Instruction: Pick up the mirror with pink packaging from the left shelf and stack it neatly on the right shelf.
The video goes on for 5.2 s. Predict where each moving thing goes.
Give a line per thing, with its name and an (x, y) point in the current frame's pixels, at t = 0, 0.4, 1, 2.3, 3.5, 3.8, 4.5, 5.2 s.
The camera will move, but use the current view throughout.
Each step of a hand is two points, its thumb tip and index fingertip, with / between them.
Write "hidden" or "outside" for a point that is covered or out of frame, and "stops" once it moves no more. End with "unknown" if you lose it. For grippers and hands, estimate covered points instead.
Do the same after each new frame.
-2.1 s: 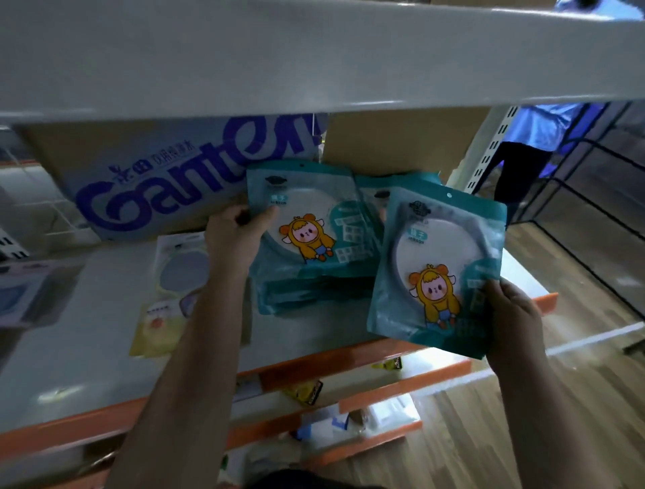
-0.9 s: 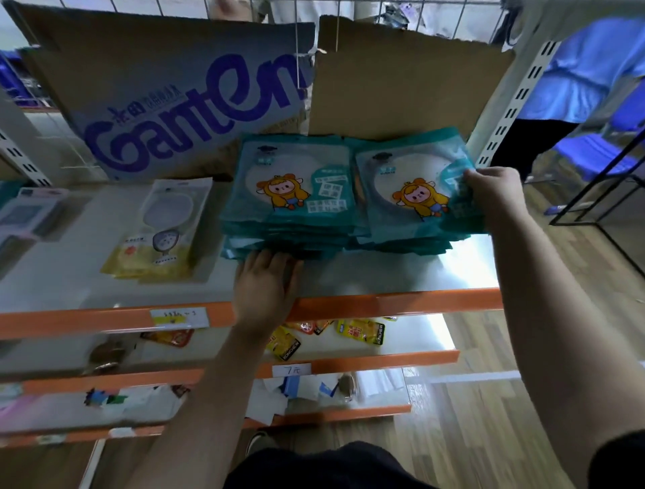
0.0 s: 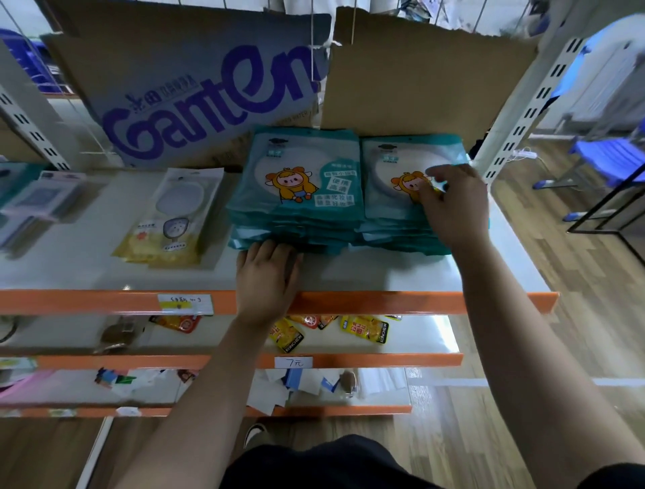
left hand: (296, 256)/(286, 258) (190, 267)/(191, 268) outside outside outside outside outside outside
right hand: (424, 180)/(429, 170) (275, 235)/(275, 223) outside/(7, 280) outside outside outside outside outside

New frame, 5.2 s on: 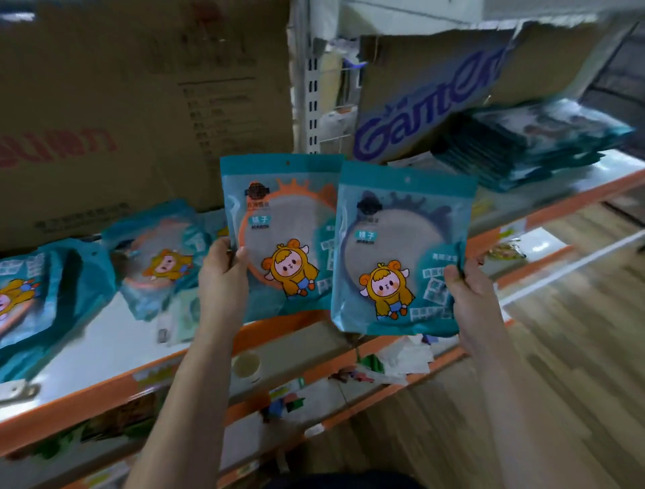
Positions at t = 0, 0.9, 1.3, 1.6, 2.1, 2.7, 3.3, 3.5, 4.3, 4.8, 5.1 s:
teal cartoon pouch with blue round mirror: (401, 250) (574, 210) (593, 173) (602, 159) (592, 125) (518, 117) (517, 122) (523, 119) stops
teal cartoon pouch with orange round mirror: (285, 237) (497, 140) (524, 117) (531, 116) (524, 123) hidden hidden hidden hidden hidden hidden
left hand: (241, 246)/(247, 247) (461, 142)/(465, 154) (498, 110)/(496, 118) (511, 110)/(498, 122) (507, 144)/(500, 159) (516, 178)/(498, 189) (514, 180)/(496, 189) (509, 192)/(497, 192) (425, 288)/(404, 289) (298, 394)/(268, 395) (149, 390)/(125, 389)
right hand: (447, 263)/(437, 259) (614, 225)/(605, 223) (628, 187)/(610, 188) (630, 173)/(618, 170) (633, 122)/(625, 124) (553, 106)/(548, 111) (562, 109)/(557, 104) (576, 118)/(570, 119) (456, 218)/(447, 213) (330, 295)/(322, 291) (224, 284)/(217, 280)

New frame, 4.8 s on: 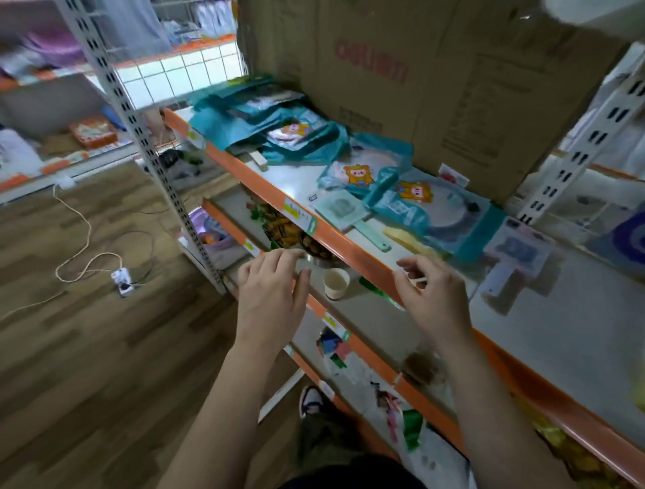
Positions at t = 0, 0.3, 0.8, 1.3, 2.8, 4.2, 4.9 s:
teal cartoon pouch with orange round mirror: (366, 168) (366, 168) (366, 168) (363, 164) (341, 130) (383, 153) (591, 383)
teal cartoon pouch with blue round mirror: (438, 210) (438, 210) (438, 210) (438, 210) (430, 208) (457, 243) outside
left hand: (304, 267)/(299, 256) (277, 196)/(275, 188) (312, 165)/(311, 161) (338, 166)/(342, 160) (321, 124)/(322, 128) (359, 132)/(365, 132) (539, 314)/(548, 324)
right hand: (399, 271)/(399, 264) (361, 200)/(361, 195) (369, 173)/(370, 168) (384, 193)/(385, 190) (430, 231)/(456, 245) (499, 260)/(505, 260) outside

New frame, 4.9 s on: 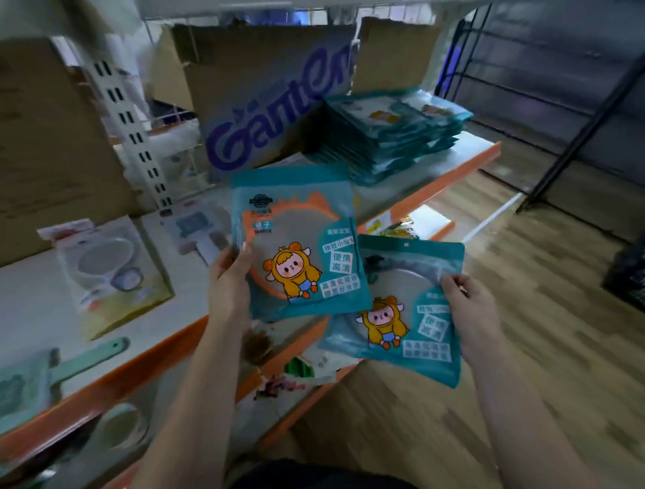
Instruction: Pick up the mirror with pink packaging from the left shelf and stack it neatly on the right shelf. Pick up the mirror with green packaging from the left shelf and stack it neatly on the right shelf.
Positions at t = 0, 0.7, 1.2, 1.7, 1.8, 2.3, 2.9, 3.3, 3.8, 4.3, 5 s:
teal cartoon pouch with orange round mirror: (299, 242) (379, 136) (400, 119) (418, 125) (422, 127) (461, 88) (435, 96) (453, 92) (455, 93) hidden hidden
teal cartoon pouch with blue round mirror: (398, 308) (477, 202) (464, 117) (424, 102) (423, 102) (435, 103) hidden hidden hidden hidden hidden
left hand: (248, 244)/(257, 243) (341, 138)/(352, 133) (365, 118)/(377, 106) (399, 134)/(390, 133) (403, 136)/(391, 139) (437, 90)/(441, 87) (415, 91)/(405, 95) (437, 81)/(422, 74) (400, 166)/(384, 167) (290, 316)/(269, 320) outside
right hand: (441, 272)/(439, 276) (508, 202)/(503, 201) (488, 112)/(483, 114) (440, 85)/(439, 91) (438, 88)/(437, 92) (450, 87)/(446, 103) (464, 150)/(463, 153) (457, 154)/(457, 156) (408, 181)/(403, 181) (322, 246)/(319, 249) (57, 339)/(57, 341)

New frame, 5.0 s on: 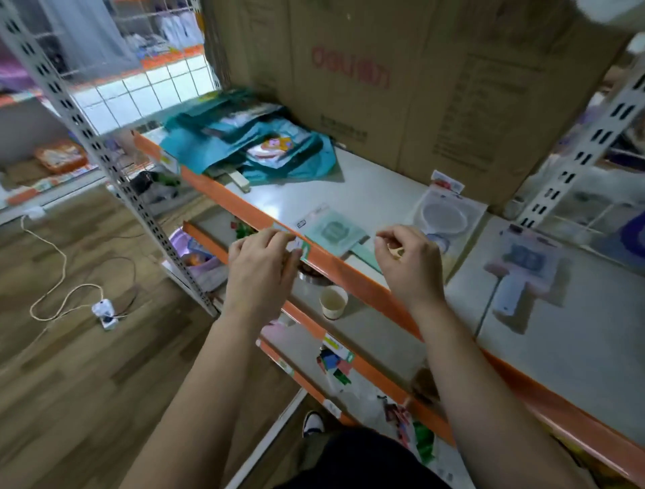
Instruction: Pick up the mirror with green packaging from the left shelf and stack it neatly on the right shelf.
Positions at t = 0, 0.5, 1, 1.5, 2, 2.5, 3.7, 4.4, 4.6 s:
green oval hand mirror in white and yellow packet: hidden (214, 94) (214, 94) (214, 94) (212, 86) (231, 113) (280, 147) (305, 168) (328, 182)
mint green square hand mirror: (335, 233) (335, 233) (335, 233) (335, 233) (335, 233) (335, 233) (333, 235) (389, 208) (446, 224)
left hand: (295, 249)/(291, 240) (264, 182)/(262, 177) (201, 114)/(203, 110) (205, 95)/(204, 90) (213, 91)/(222, 99) (224, 98)/(218, 99) (283, 133)/(269, 134) (313, 149)/(308, 157) (339, 167)/(331, 172)
right hand: (381, 239)/(380, 239) (331, 175)/(332, 175) (267, 132)/(268, 133) (264, 130)/(264, 130) (280, 144)/(281, 144) (287, 150)/(287, 150) (335, 222)/(348, 217) (410, 219)/(405, 208) (467, 237)/(457, 236)

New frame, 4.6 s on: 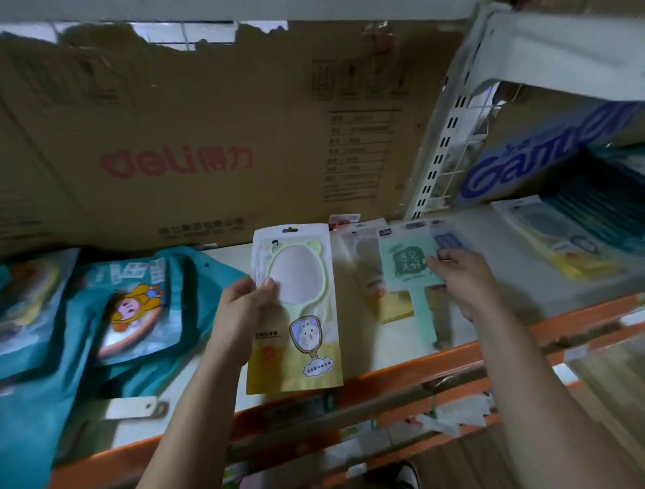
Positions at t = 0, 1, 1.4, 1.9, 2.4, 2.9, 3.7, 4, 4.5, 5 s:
green oval hand mirror in white and yellow packet: (294, 309) (402, 298) (443, 288) (574, 260) (581, 231) (578, 235) (577, 235) (577, 235) hidden hidden
mint green square hand mirror: (409, 261) (446, 242) (446, 241) (446, 241) (446, 241) (446, 241) (446, 241) (446, 241) (446, 241) hidden
left hand: (276, 280)/(275, 292) (365, 282)/(371, 294) (403, 263)/(405, 267) (527, 238)/(527, 240) (541, 216)/(537, 221) (543, 218)/(526, 229) (537, 233)/(516, 226) (467, 291)/(447, 284) outside outside
right hand: (426, 259)/(423, 264) (457, 242)/(464, 233) (493, 255)/(493, 253) (619, 257)/(617, 255) (639, 260)/(631, 268) (637, 258)/(630, 268) (611, 243)/(596, 246) (524, 264)/(515, 263) (325, 368)/(318, 366) (94, 357)/(91, 358)

